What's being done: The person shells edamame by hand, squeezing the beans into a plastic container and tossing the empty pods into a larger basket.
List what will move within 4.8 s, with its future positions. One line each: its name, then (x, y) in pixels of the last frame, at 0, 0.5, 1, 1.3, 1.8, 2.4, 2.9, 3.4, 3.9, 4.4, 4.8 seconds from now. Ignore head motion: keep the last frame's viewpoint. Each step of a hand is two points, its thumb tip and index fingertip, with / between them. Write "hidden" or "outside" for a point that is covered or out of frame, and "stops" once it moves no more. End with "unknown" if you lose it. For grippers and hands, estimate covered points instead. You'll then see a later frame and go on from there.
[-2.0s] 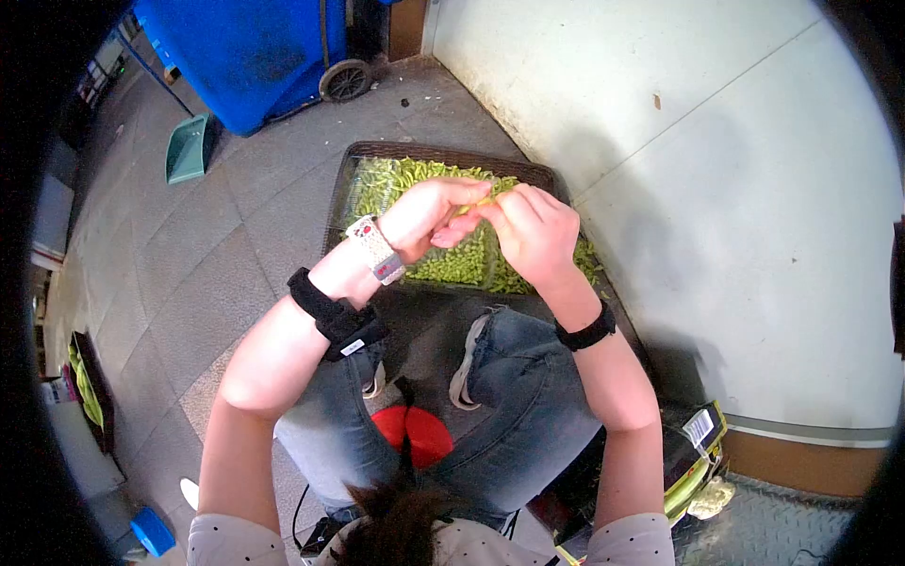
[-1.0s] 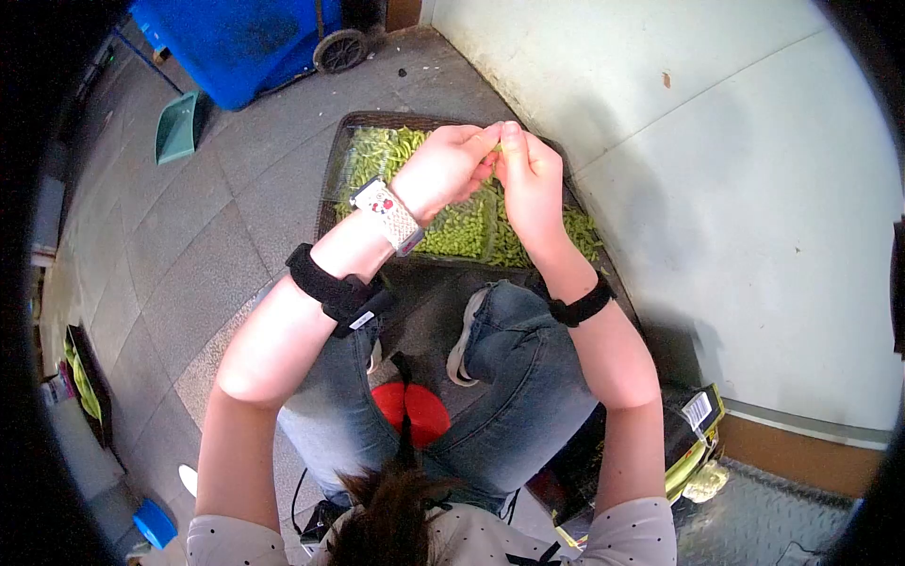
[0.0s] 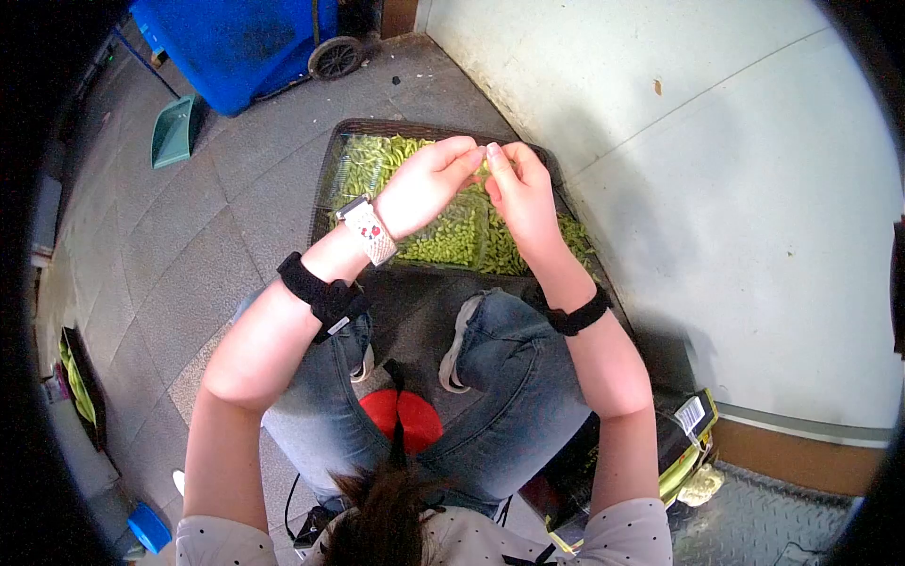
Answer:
left hand: (480, 154)/(474, 173) (477, 151)/(474, 174) (474, 148)/(470, 172) (464, 152)/(460, 174) (466, 153)/(446, 176) (469, 152)/(465, 167) (476, 148)/(480, 159) (483, 164)/(487, 174) (470, 149)/(474, 159) (459, 154)/(450, 173) (474, 161)/(468, 179)
right hand: (491, 148)/(492, 170) (481, 156)/(481, 168) (477, 159)/(477, 164) (494, 153)/(478, 160) (468, 164)/(467, 178) (461, 179)/(467, 182) (479, 176)/(478, 190) (482, 177)/(484, 179) (464, 164)/(474, 165) (487, 158)/(480, 169) (478, 170)/(477, 185)

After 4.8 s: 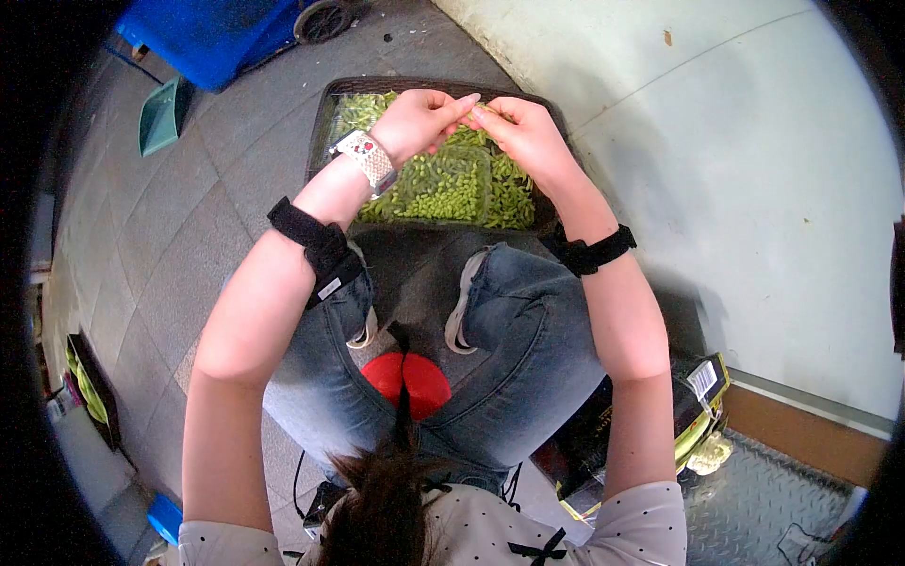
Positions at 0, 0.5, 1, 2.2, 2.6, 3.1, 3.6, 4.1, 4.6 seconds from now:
green edamame pod: hidden hidden (493, 124) (479, 112) (487, 102) (471, 104) (466, 115) (467, 121) (472, 112)
left hand: (472, 102)/(465, 123) (459, 122)/(464, 109) (484, 116)/(491, 124) (478, 88)/(464, 113) (483, 82)/(474, 108) (474, 72)/(462, 116) (471, 90)/(429, 131) (476, 99)/(444, 135) (474, 91)/(468, 131)
right hand: (477, 112)/(477, 129) (630, 152)/(628, 153) (494, 104)/(496, 132) (476, 127)/(496, 128) (493, 101)/(493, 116) (479, 108)/(480, 122) (473, 126)/(483, 130) (477, 132)/(487, 140) (480, 111)/(478, 134)

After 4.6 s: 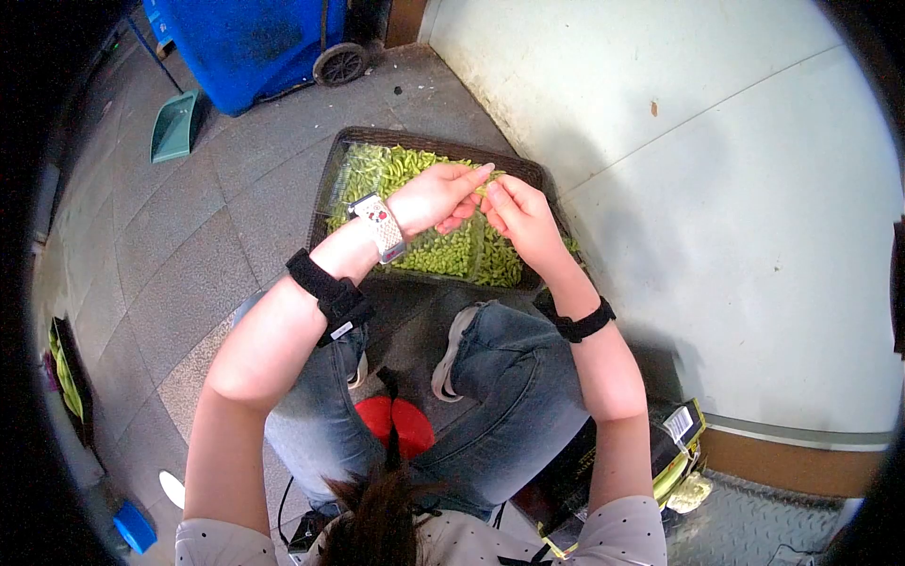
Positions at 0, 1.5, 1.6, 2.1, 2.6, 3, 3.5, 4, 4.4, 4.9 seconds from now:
green edamame pod: (484, 187) (483, 184) (485, 182) (484, 188) (480, 186) (477, 184) (474, 182) (480, 177) (510, 177) (501, 176)
left hand: (487, 169)/(478, 203) (487, 166)/(478, 191) (490, 163)/(483, 187) (490, 168)/(477, 172) (491, 177)/(485, 167) (482, 168)/(482, 174) (468, 173)/(477, 159) (468, 160)/(486, 154) (464, 174)/(486, 188) (468, 166)/(498, 191)
right hand: (490, 187)/(486, 205) (489, 189)/(485, 202) (491, 187)/(488, 197) (492, 184)/(490, 193) (495, 180)/(495, 179) (487, 181)/(487, 182) (483, 188)/(481, 190) (495, 185)/(489, 193) (519, 166)/(506, 176) (509, 176)/(503, 180)

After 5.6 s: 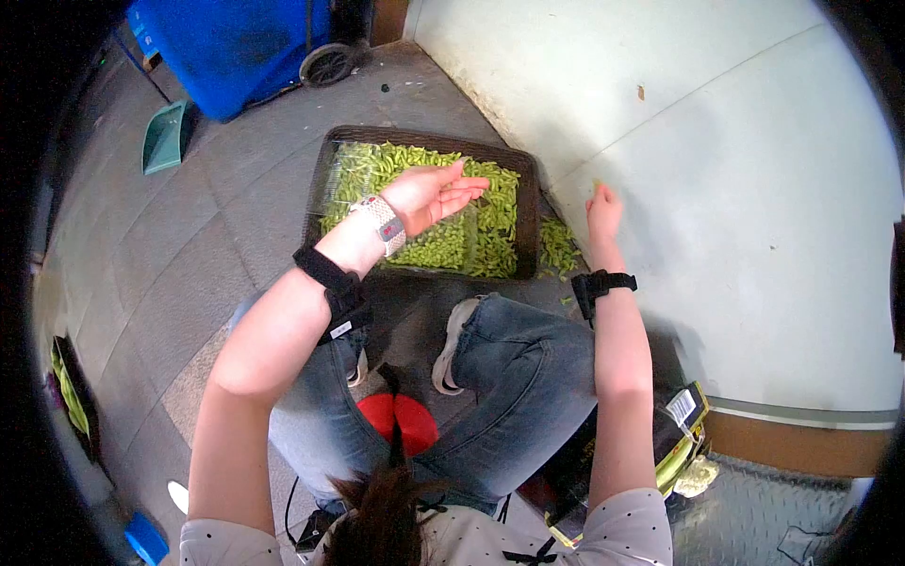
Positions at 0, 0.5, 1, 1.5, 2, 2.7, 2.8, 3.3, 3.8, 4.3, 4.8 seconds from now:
left hand: (461, 163)/(472, 173) (461, 161)/(466, 166) (470, 159)/(478, 160) (471, 162)/(475, 167) (473, 167)/(477, 170) (443, 170)/(447, 172) (433, 170)/(430, 178) (429, 144)/(444, 148) (472, 154)/(482, 173) (481, 160)/(485, 183) (486, 157)/(475, 187)
right hand: (596, 186)/(591, 188) (575, 181)/(575, 179) (480, 176)/(487, 167) (479, 178)/(490, 174) (483, 175)/(489, 173) (501, 179)/(508, 176) (529, 178)/(534, 178) (622, 217)/(625, 218) (525, 167)/(521, 152) (490, 159)/(487, 149) (489, 179)/(488, 191)

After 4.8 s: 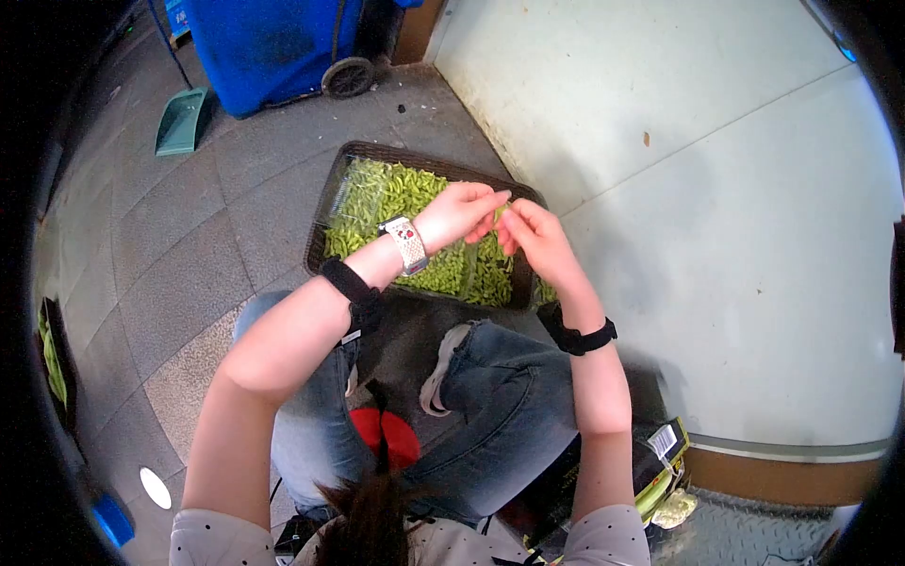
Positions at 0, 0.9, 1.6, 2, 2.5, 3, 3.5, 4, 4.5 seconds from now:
green edamame pod: (502, 211) (482, 210) (498, 209) (499, 215) (491, 222) (490, 212) (491, 211) (493, 221) (495, 217)
left hand: (506, 194)/(492, 220) (484, 186)/(457, 208) (502, 192)/(494, 217) (500, 195)/(499, 220) (497, 203)/(489, 222) (488, 196)/(490, 211) (494, 187)/(485, 207) (503, 197)/(490, 215) (489, 181)/(484, 193)

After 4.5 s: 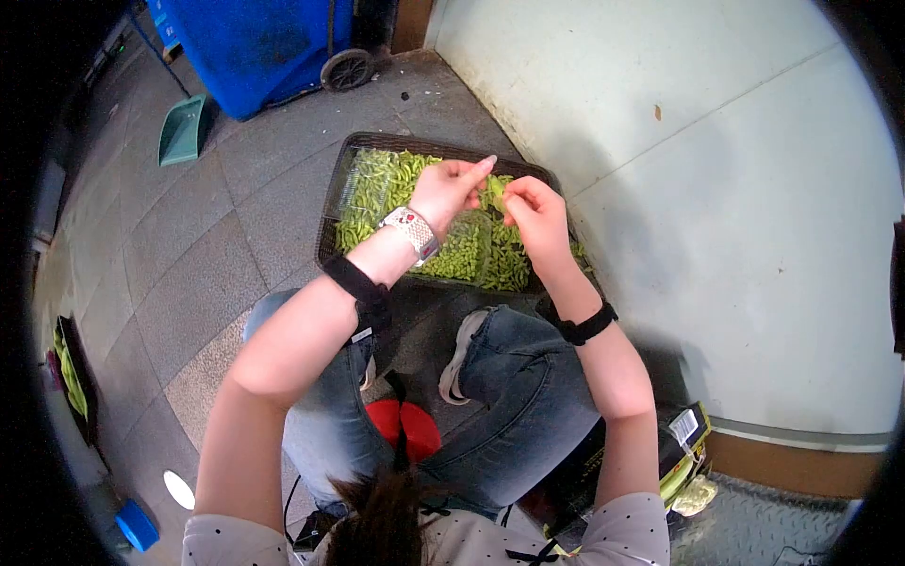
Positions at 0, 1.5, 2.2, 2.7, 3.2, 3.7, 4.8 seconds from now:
left hand: (491, 163)/(487, 175) (497, 182)/(497, 184) (496, 174)/(497, 182) (502, 180)/(496, 193) (502, 179)/(491, 184) (503, 179)/(505, 195) (447, 197)/(439, 212)
right hand: (506, 196)/(503, 196) (511, 187)/(507, 193) (505, 196)/(508, 196) (504, 196)/(503, 194) (507, 194)/(504, 197) (513, 203)/(510, 208) (595, 251)/(595, 249)

